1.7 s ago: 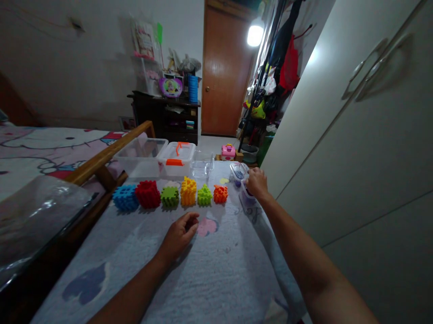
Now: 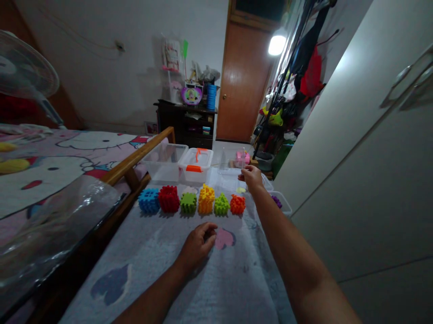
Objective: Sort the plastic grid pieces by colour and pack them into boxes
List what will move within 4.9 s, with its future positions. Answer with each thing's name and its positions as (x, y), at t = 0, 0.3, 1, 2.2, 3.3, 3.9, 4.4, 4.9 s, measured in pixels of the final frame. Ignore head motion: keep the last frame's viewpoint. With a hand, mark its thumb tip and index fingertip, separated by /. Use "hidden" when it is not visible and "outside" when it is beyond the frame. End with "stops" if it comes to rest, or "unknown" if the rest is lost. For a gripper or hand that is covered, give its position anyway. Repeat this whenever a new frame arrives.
transparent plastic box: (235, 162) (235, 190) (224, 261) (213, 260) (203, 258) (204, 263) stops
transparent plastic lid: (235, 156) (236, 187) (225, 268) (218, 271) (277, 278) (256, 284) stops
left hand: (216, 237)/(218, 231) (207, 227)/(211, 224) (197, 219)/(203, 211) (202, 226)/(207, 212) (190, 224)/(189, 220) (192, 214)/(194, 223) stops
right hand: (239, 170)/(242, 168) (256, 194)/(256, 190) (249, 242)/(247, 234) (242, 270)/(245, 222) (262, 274)/(263, 241) (237, 213)/(235, 188) (239, 210)/(234, 190) (233, 209)/(230, 195)

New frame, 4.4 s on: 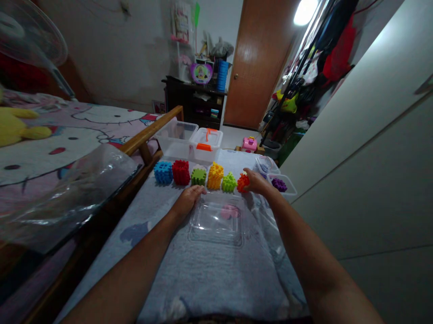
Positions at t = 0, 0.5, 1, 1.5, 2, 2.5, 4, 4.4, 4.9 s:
stack of orange grid pieces: (243, 181) (242, 176) (206, 215) stops
stack of orange grid pieces: (242, 189) (242, 189) (242, 189) (242, 189) (242, 189) (242, 189) (227, 215) (222, 218) (225, 218)
right hand: (245, 189)/(242, 171) (241, 186)/(239, 173) (207, 221)/(209, 214) (207, 221)/(208, 209) (212, 217)/(211, 211) (209, 216)/(211, 209) (230, 226)/(227, 213) (220, 225)/(221, 215) (225, 223)/(225, 212)

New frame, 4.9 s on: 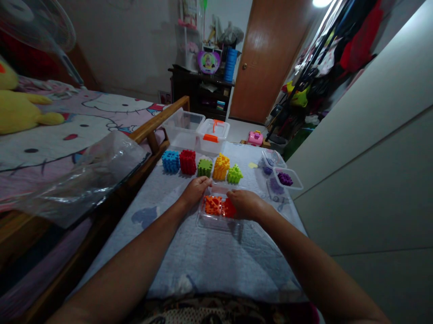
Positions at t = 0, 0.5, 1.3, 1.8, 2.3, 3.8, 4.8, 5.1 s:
transparent plastic lid: (278, 217) (278, 217) (278, 217) (276, 227) (280, 224) (220, 208) (225, 210) (225, 210)
right hand: (230, 212)/(229, 202) (235, 211)/(233, 204) (268, 216)/(268, 201) (261, 233)/(270, 203) (269, 226)/(276, 202) (225, 230)/(220, 194) (247, 196)/(250, 196) (248, 199)/(250, 198)

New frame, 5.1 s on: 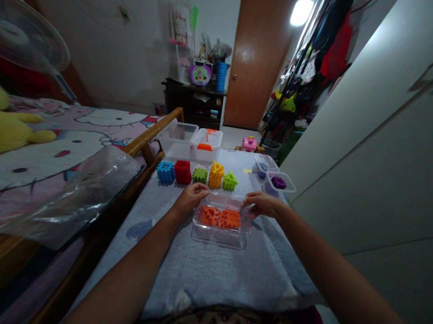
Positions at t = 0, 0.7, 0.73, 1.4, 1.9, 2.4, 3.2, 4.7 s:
transparent plastic box: (221, 221) (237, 216) (238, 214) (246, 161) (245, 155) (243, 160) (245, 162) (245, 156)
transparent plastic lid: (221, 218) (239, 210) (240, 209) (248, 153) (246, 146) (243, 152) (246, 155) (247, 150)
stack of orange grid pieces: (210, 216) (227, 198) (228, 195) (239, 157) (242, 151) (242, 154) (243, 159) (243, 154)
stack of orange grid pieces: (230, 219) (243, 211) (245, 209) (248, 169) (245, 161) (242, 167) (244, 168) (244, 162)
left hand: (212, 192)/(207, 191) (210, 187)/(210, 190) (212, 189)/(211, 190) (257, 179)/(250, 180) (251, 170)/(239, 159) unknown
right hand: (244, 205)/(246, 203) (262, 206)/(262, 205) (264, 205)/(262, 204) (265, 171)/(265, 169) (256, 162)/(257, 161) (249, 161)/(250, 161) (250, 165)/(250, 166) (246, 173)/(248, 170)

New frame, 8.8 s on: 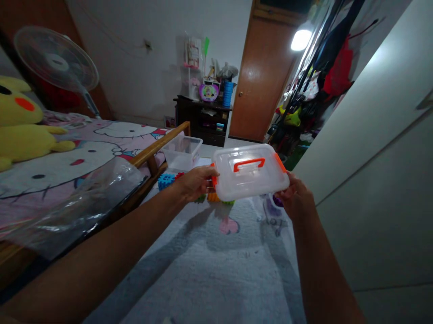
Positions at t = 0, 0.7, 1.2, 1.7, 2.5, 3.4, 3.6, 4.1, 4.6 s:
storage box with orange latches: (248, 182) (225, 240) (215, 251) (215, 252) (203, 252) (195, 245) (194, 245) (198, 247) (199, 247)
box lid with orange handle: (249, 171) (223, 234) (214, 245) (215, 243) (192, 243) (270, 254) (269, 254) (258, 258) (258, 258)
left hand: (219, 176)/(222, 171) (203, 220)/(201, 211) (191, 220)/(195, 218) (186, 224)/(190, 218) (172, 233)/(177, 215) (164, 221)/(168, 214) (167, 223)/(169, 215) (167, 229)/(172, 217) (168, 229)/(173, 216)
right hand: (290, 173)/(283, 175) (253, 225)/(252, 217) (247, 231)/(242, 227) (255, 234)/(244, 233) (216, 228)/(213, 231) (282, 251)/(278, 251) (281, 248)/(275, 242) (231, 203)/(232, 181) (229, 202)/(228, 179)

